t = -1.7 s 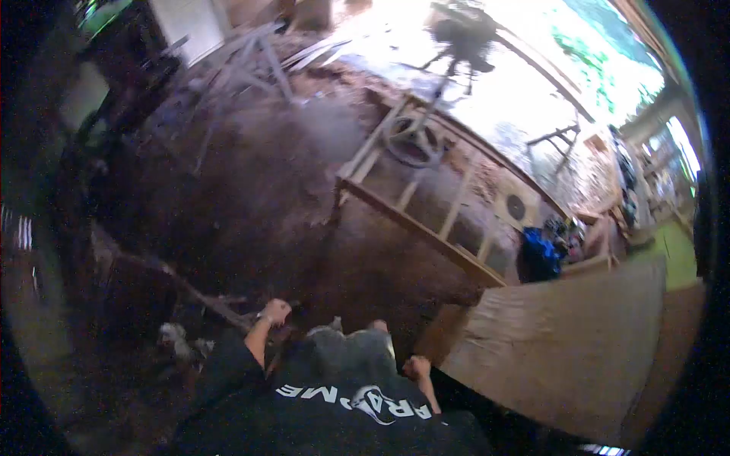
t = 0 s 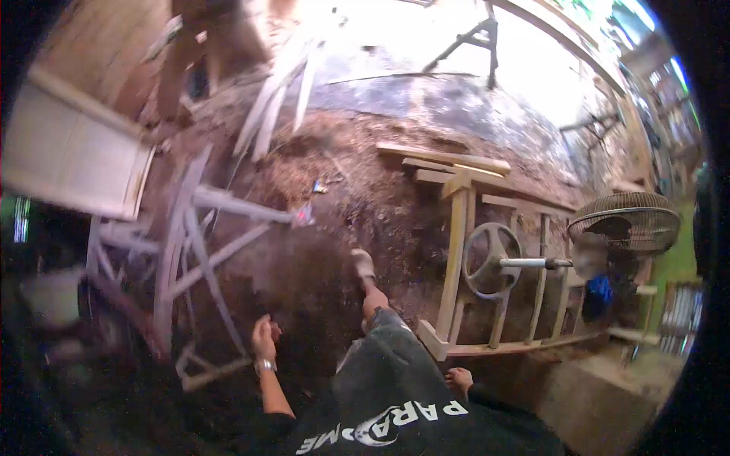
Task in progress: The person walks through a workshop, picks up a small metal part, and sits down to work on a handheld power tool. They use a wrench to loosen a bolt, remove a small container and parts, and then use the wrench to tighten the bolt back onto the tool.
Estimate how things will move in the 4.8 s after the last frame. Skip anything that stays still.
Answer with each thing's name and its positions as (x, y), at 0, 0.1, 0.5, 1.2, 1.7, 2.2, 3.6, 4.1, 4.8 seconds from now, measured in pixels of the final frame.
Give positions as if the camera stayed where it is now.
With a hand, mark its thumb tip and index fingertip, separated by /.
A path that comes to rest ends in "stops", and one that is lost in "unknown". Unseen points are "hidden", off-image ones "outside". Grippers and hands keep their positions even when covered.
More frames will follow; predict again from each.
left hand: (267, 321)/(272, 318) (283, 317)/(286, 317) (280, 265)/(280, 268) (273, 33)/(275, 36) outside/(298, 3) outside outside outside outside
right hand: (448, 368)/(446, 368) (446, 363)/(444, 364) (422, 183)/(421, 187) (380, 76)/(378, 84) outside outside outside outside outside

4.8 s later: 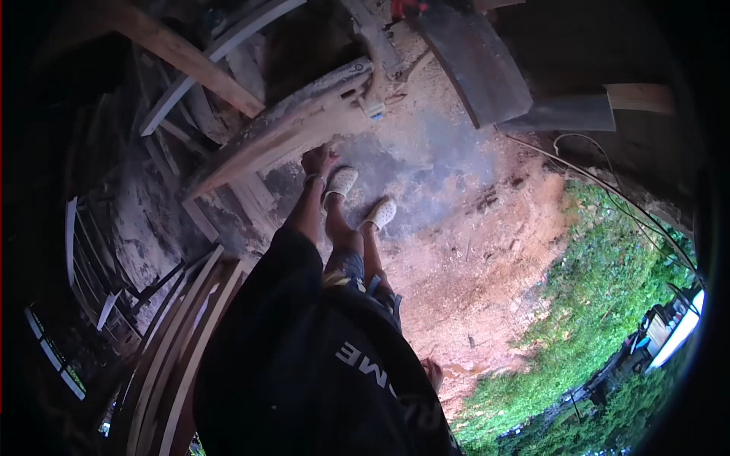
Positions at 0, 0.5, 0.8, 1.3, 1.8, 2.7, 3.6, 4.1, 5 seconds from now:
small metal adjustable wrench: (328, 149) (398, 257) (223, 329) (151, 353) (129, 340) (76, 255) (47, 165) (41, 151) (35, 176)
left hand: (333, 147)/(327, 150) (378, 292)/(393, 282) (216, 317)/(221, 300) (142, 353)/(139, 349) (126, 349)/(127, 346) (74, 257)/(73, 254) (40, 169)/(41, 165) (39, 156)/(38, 154) (33, 180)/(34, 178)
right hand: (430, 359)/(425, 359) (411, 261)/(391, 256) (217, 336)/(232, 326) (144, 347)/(150, 341) (130, 338)/(133, 332) (75, 254)/(79, 254) (54, 162)/(54, 162) (43, 151)/(45, 149) (36, 175)/(37, 175)

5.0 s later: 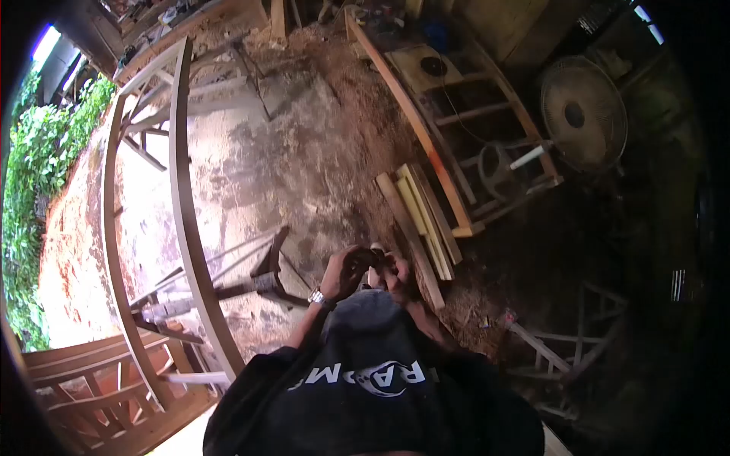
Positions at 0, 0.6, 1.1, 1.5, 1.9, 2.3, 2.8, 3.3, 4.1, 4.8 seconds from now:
small metal adjustable wrench: (379, 260) (306, 78) (281, 15) outside outside outside outside (192, 1) (137, 39) (109, 54)
left hand: (368, 262)/(373, 257) (294, 69)/(299, 71) (275, 12)/(278, 15) outside outside outside outside (184, 1)/(184, 3) (131, 39)/(131, 41) (107, 53)/(106, 54)
right hand: (380, 265)/(377, 265) (306, 82)/(305, 85) (279, 15)/(281, 18) outside outside outside outside (191, 6)/(192, 6) (137, 43)/(138, 45) (110, 56)/(110, 58)

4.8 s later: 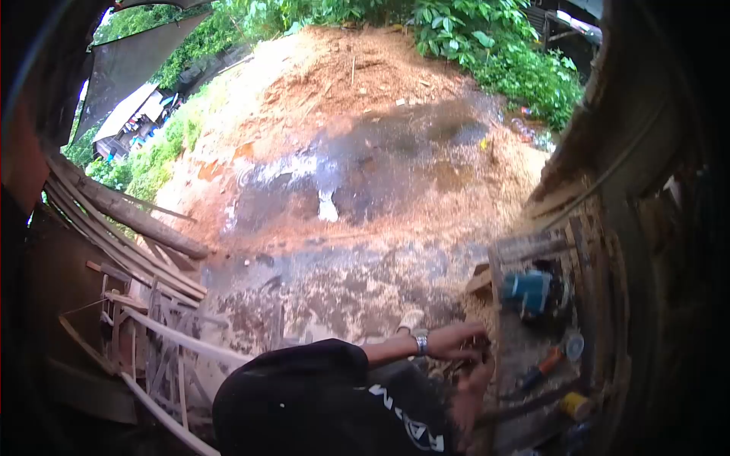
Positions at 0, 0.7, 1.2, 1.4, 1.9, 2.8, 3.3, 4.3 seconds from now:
small metal adjustable wrench: (477, 351) (482, 288) (490, 257) (481, 262) (480, 261) (483, 271) (479, 268) (468, 267)
left hand: (475, 352)/(483, 339) (487, 281)/(490, 278) (492, 252)/(495, 247) (483, 254)/(487, 249) (477, 255)/(483, 249) (482, 265)/(486, 258) (479, 261)/(481, 256) (470, 255)/(472, 256)
right hand: (476, 346)/(474, 339) (484, 290)/(484, 282) (489, 261)/(487, 255) (481, 263)/(477, 259) (476, 259)/(473, 256) (478, 268)/(477, 264) (475, 265)/(472, 261) (471, 265)/(466, 262)

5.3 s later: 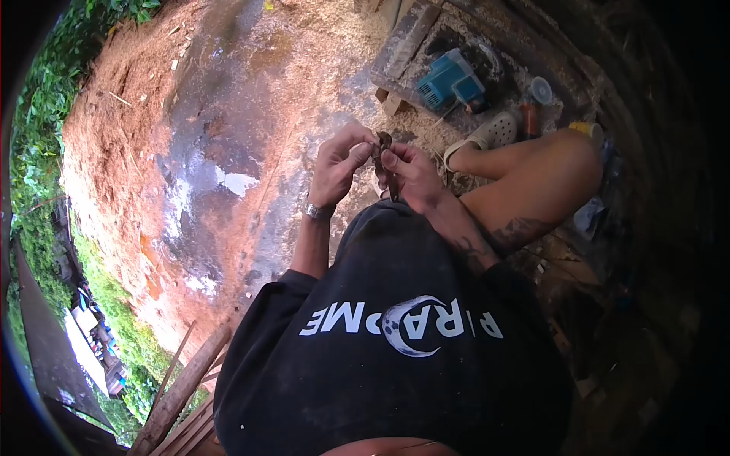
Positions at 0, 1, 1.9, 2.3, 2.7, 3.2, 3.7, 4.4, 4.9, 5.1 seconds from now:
small metal adjustable wrench: (386, 157) (380, 150) (384, 152) (383, 150) (391, 148) (394, 143) (399, 138) (432, 124) (490, 61) (482, 54)
left hand: (369, 145)/(374, 144) (363, 138)/(367, 138) (365, 140)/(372, 140) (365, 138)/(372, 139) (377, 142)/(379, 140) (380, 142)/(380, 135) (386, 137)/(387, 131) (422, 121)/(421, 116) (461, 94)/(445, 62) (464, 97)/(447, 61)
right hand: (384, 151)/(376, 158) (376, 146)/(373, 150) (377, 150)/(376, 153) (381, 147)/(377, 149) (385, 144)/(383, 148) (388, 145)/(386, 146) (396, 141)/(393, 141) (431, 125)/(429, 130) (497, 61)/(496, 59) (488, 54)/(488, 53)

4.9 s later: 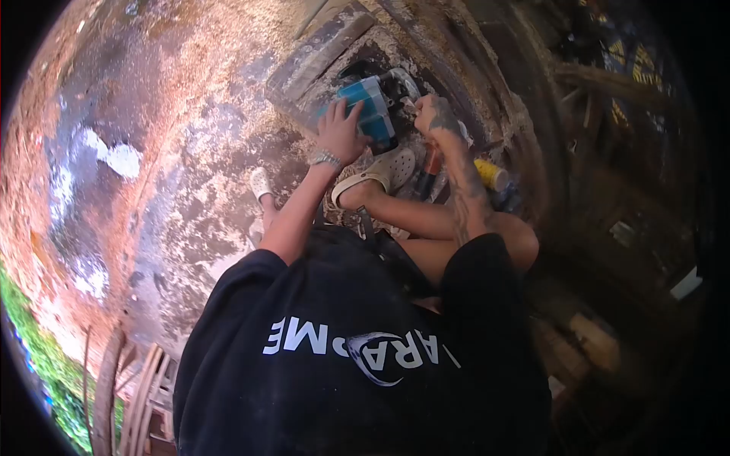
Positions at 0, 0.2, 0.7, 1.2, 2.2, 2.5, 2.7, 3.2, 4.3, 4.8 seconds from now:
small metal adjustable wrench: (413, 106) (406, 92) (400, 95) stops
right hand: (421, 109)/(421, 104) (413, 95)/(413, 93) (401, 96)/(403, 90) (408, 101)/(407, 92) (405, 96)/(402, 95) (404, 100)/(402, 95) (406, 100)/(403, 97) (414, 97)/(411, 94) (403, 101)/(400, 98) (405, 97)/(407, 96)

